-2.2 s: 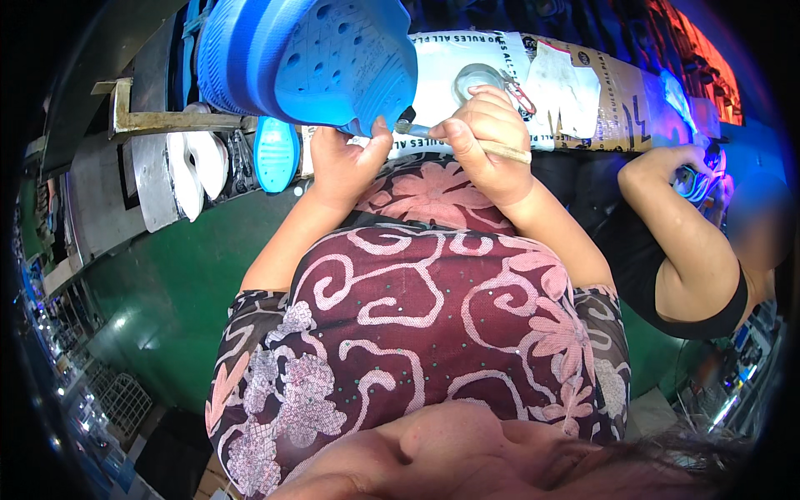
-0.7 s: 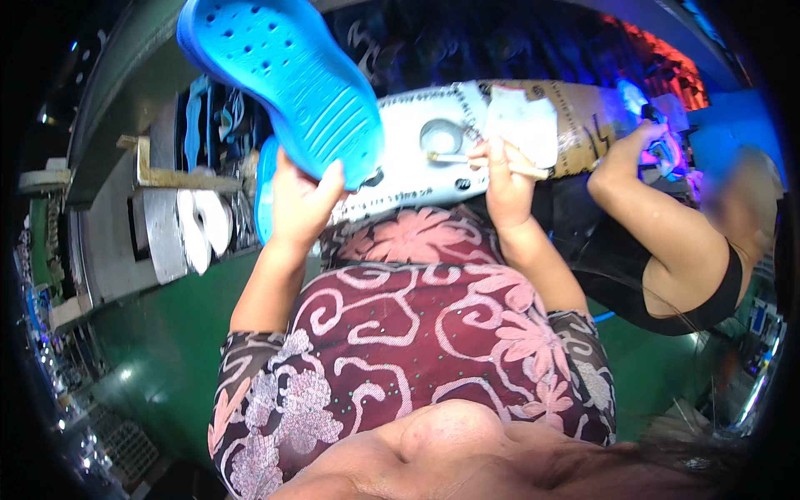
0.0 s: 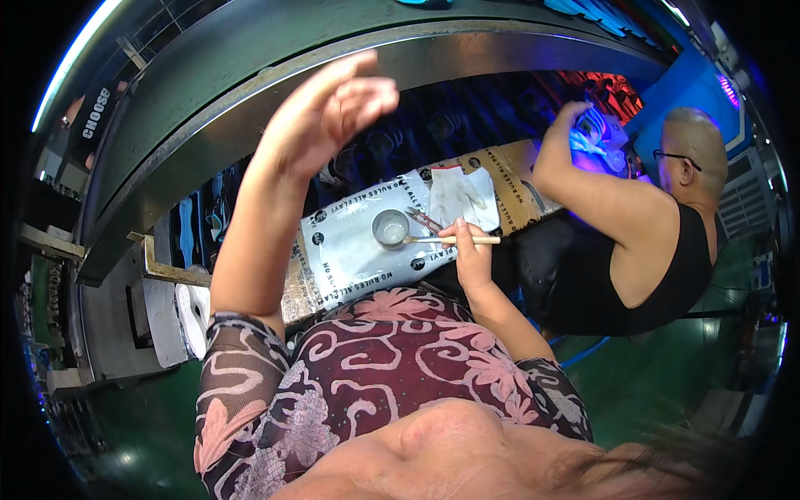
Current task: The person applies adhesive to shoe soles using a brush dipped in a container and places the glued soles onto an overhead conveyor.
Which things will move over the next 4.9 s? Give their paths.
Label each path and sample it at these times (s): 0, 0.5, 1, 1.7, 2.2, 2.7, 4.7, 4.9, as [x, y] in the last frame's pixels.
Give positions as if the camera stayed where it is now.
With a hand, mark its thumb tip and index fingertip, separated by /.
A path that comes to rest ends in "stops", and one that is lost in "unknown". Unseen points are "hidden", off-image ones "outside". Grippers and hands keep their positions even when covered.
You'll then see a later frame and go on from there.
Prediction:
wooden-handled glue brush: [452, 240] [434, 243] [437, 245] [433, 246] [406, 257] [398, 262] [435, 255] [436, 258]
stack of blue shoe soles: [262, 291] [261, 289] [273, 277] [268, 284] [279, 232] [290, 231] [250, 173] [266, 124]
left hand: [343, 70]/[366, 63] [250, 316]/[227, 304] [276, 300]/[258, 292] [277, 308]/[282, 308] [320, 278]/[307, 264] [328, 279]/[315, 263] [282, 250]/[228, 217] [246, 173]/[215, 129]
right hand: [460, 221]/[442, 236] [436, 222]/[423, 239] [439, 225]/[426, 242] [436, 225]/[424, 242] [399, 238]/[395, 254] [385, 248]/[387, 260] [433, 238]/[425, 253] [436, 240]/[427, 255]

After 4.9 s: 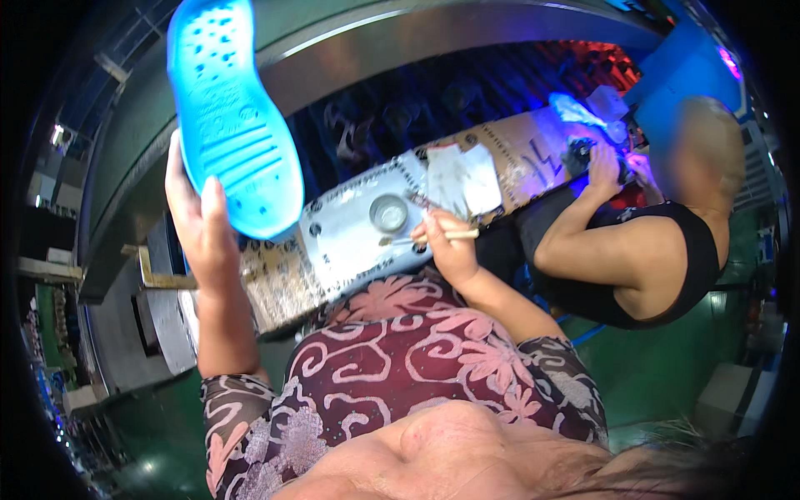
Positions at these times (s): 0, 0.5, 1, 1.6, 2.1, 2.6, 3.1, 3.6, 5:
wooden-handled glue brush: [430, 237] [448, 233] [447, 239] [405, 241] [379, 240] [386, 239] [405, 214] [383, 214] [312, 272]
stack of blue shoe soles: [234, 119] outside outside hidden hidden hidden hidden hidden hidden
stack of white shoe soles: [213, 311] [213, 311] [213, 311] [213, 311] [213, 291] [197, 319] [250, 297] [262, 285] [224, 237]
stack of white shoe soles: [194, 323] [194, 323] [194, 323] [194, 323] [194, 323] [193, 304] [251, 284] [235, 280] [235, 280]
left hand: [217, 171]/[186, 132] outside outside [226, 315]/[219, 306] [212, 314]/[218, 315] [201, 346]/[204, 346] [254, 334]/[261, 324] [264, 318]/[272, 313] [271, 271]/[257, 254]
right hand: [428, 219]/[421, 234] [449, 216]/[439, 229] [449, 221]/[438, 234] [404, 221]/[400, 235] [375, 219]/[374, 234] [382, 219]/[378, 233] [402, 199]/[396, 211] [370, 211]/[380, 213] [300, 262]/[309, 268]

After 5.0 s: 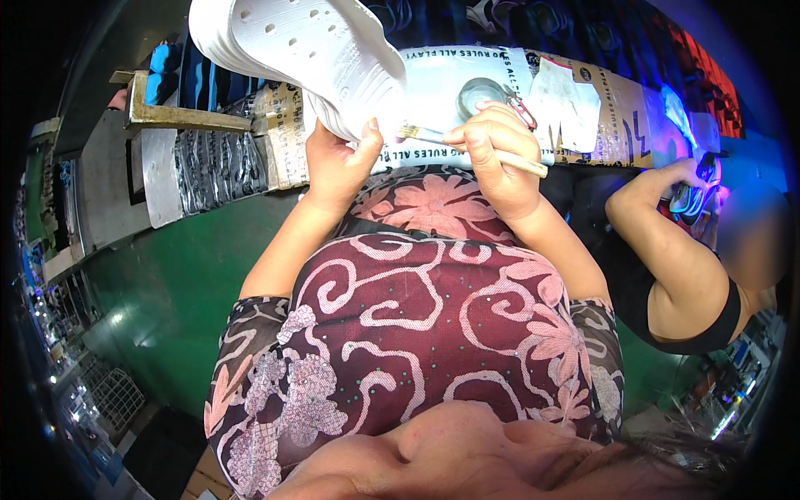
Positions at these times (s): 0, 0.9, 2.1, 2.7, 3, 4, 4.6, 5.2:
wooden-handled glue brush: [472, 149] [484, 151] [474, 152] [491, 153] [476, 153] [546, 150] [544, 150] [522, 140]
stack of white shoe soles: [306, 60] [315, 66] [282, 84] [304, 67] [298, 67] [299, 1] hidden hidden
left hand: [376, 123]/[356, 94] [380, 128]/[361, 98] [383, 127]/[373, 101] [384, 125]/[366, 95] [387, 125]/[369, 95] [374, 105]/[350, 50] unknown
right hand: [469, 132]/[458, 139] [471, 132]/[469, 143] [464, 135]/[460, 145] [480, 132]/[473, 141] [467, 137]/[461, 144] [548, 128]/[527, 138] [553, 129]/[530, 138] [528, 119]/[505, 129]

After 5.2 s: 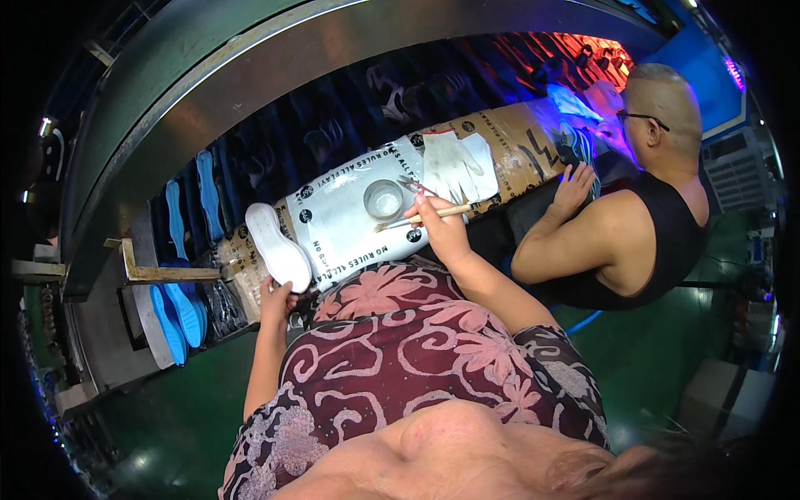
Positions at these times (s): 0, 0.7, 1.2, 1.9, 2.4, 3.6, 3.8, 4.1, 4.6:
wooden-handled glue brush: [424, 217] [400, 225] [392, 235] [385, 244] [384, 245] [419, 219] [429, 219] [435, 220] [434, 210]
stack of white shoe soles: [278, 247] [259, 202] [270, 210] [268, 212] [252, 221] [235, 201] [243, 175] [381, 1] outside
left hand: [287, 283]/[278, 275] [309, 244]/[292, 227] [321, 247]/[302, 226] [326, 248]/[312, 232] [324, 245]/[311, 228] [309, 241]/[287, 221] [290, 248]/[266, 207] [337, 24]/[371, 21] [265, 253]/[263, 243]
right hand: [420, 199]/[410, 215] [393, 206]/[387, 223] [377, 220]/[380, 234] [372, 232]/[377, 241] [370, 234]/[373, 244] [409, 203]/[405, 213] [423, 204]/[417, 216] [432, 204]/[422, 211] [438, 192]/[430, 202]

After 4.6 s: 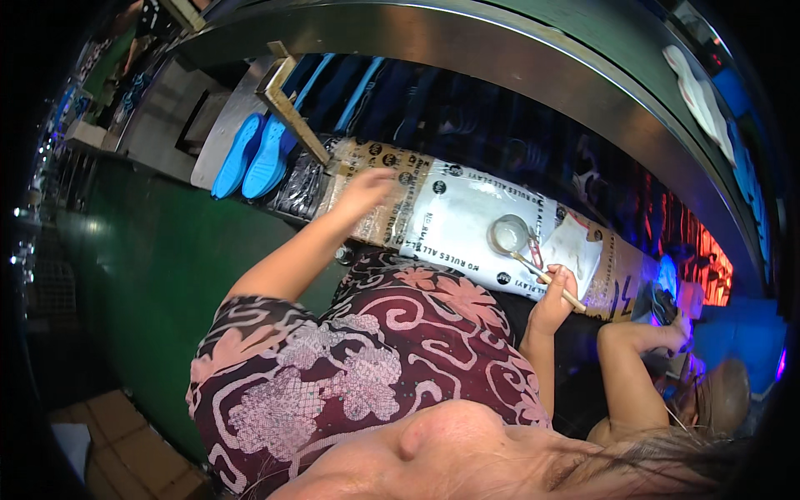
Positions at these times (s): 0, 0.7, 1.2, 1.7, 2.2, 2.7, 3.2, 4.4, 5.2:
wooden-handled glue brush: [548, 279] [519, 258] [505, 255] [510, 254] [525, 271] [533, 274] [535, 251] [538, 265] [507, 264]
stack of blue shoe soles: [269, 157] [269, 150] [249, 163] [239, 239] [352, 184] [398, 190] [385, 213] [431, 148] [430, 151]
stack of blue shoe soles: [238, 156] [238, 156] [240, 135] [280, 187] [349, 149] [383, 185] stops
stack of blue shoe soles: hidden hidden hidden [264, 209] [377, 141] [447, 175] [396, 218] stops
left hand: [392, 185]/[393, 174] [237, 168]/[243, 172] [202, 180]/[210, 184] [215, 231]/[228, 234] [299, 199]/[301, 202] [346, 221]/[350, 216] [346, 256]/[355, 240] [436, 217]/[430, 192] [444, 222]/[439, 197]
right hand: [563, 270]/[548, 270] [536, 245]/[516, 252] [517, 238]/[499, 247] [522, 235]/[501, 246] [539, 254]/[518, 261] [548, 261]/[528, 264] [537, 239]/[532, 245] [552, 250]/[528, 251] [512, 248]/[500, 257]

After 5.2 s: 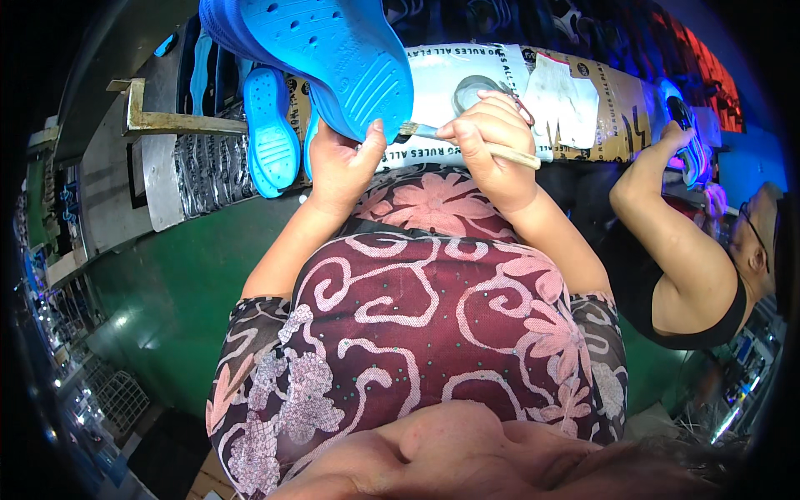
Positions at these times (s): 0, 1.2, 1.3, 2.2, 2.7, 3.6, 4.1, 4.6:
wooden-handled glue brush: [470, 142] [468, 141] [466, 142] [475, 144] [508, 143] [529, 152] [530, 149] [522, 139]
stack of blue shoe soles: [319, 62] [278, 72] [278, 72] [333, 68] [307, 69] outside hidden hidden
left hand: [379, 125]/[361, 100] [379, 119]/[363, 101] [379, 120]/[364, 101] [384, 117]/[362, 94] [374, 123]/[342, 92] [454, 79]/[444, 10] outside [252, 157]/[236, 145]
right hand: [465, 122]/[459, 137] [456, 126]/[455, 137] [455, 127]/[455, 138] [471, 123]/[463, 133] [506, 119]/[492, 131] [536, 133]/[518, 142] [541, 131]/[519, 139] [531, 118]/[510, 128]

